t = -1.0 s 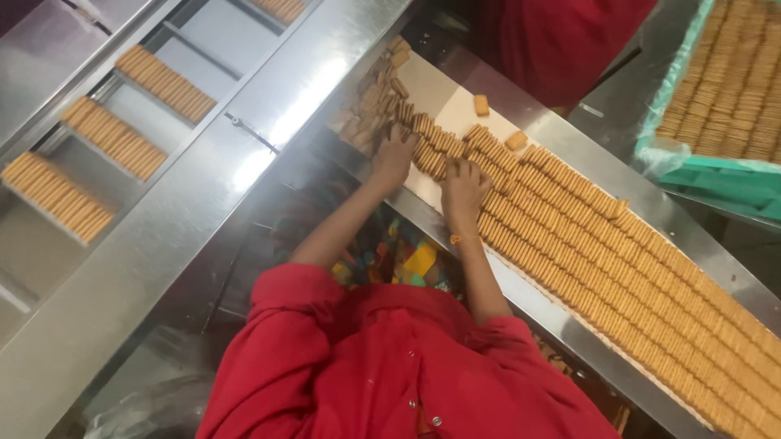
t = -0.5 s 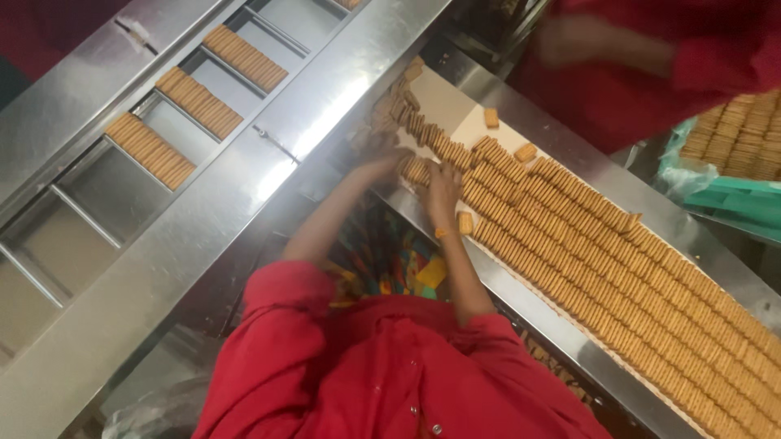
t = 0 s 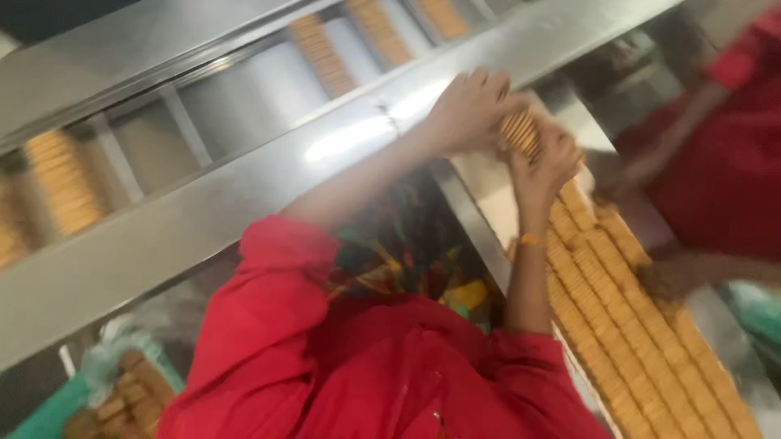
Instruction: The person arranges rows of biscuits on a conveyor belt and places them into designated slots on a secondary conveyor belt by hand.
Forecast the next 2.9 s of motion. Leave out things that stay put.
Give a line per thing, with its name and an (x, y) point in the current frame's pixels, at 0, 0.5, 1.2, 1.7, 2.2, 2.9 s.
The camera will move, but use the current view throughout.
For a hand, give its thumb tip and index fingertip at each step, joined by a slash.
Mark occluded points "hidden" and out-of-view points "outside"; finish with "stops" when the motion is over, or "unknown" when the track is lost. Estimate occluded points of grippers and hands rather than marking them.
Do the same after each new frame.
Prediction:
stack of golden biscuits: (519, 129) (338, 60) hidden hidden hidden hidden
stack of golden biscuits: hidden (540, 259) (540, 259) (532, 253) (514, 252) (452, 221)
left hand: (492, 149)/(512, 114) (330, 13)/outside (461, 160)/(487, 141) (491, 234)/(521, 214) (479, 235)/(501, 221) (433, 214)/(447, 196)
right hand: (506, 146)/(535, 122) (362, 69)/(368, 42) (506, 261)/(511, 247) (532, 285)/(551, 270) (534, 283)/(543, 246) (460, 239)/(473, 206)

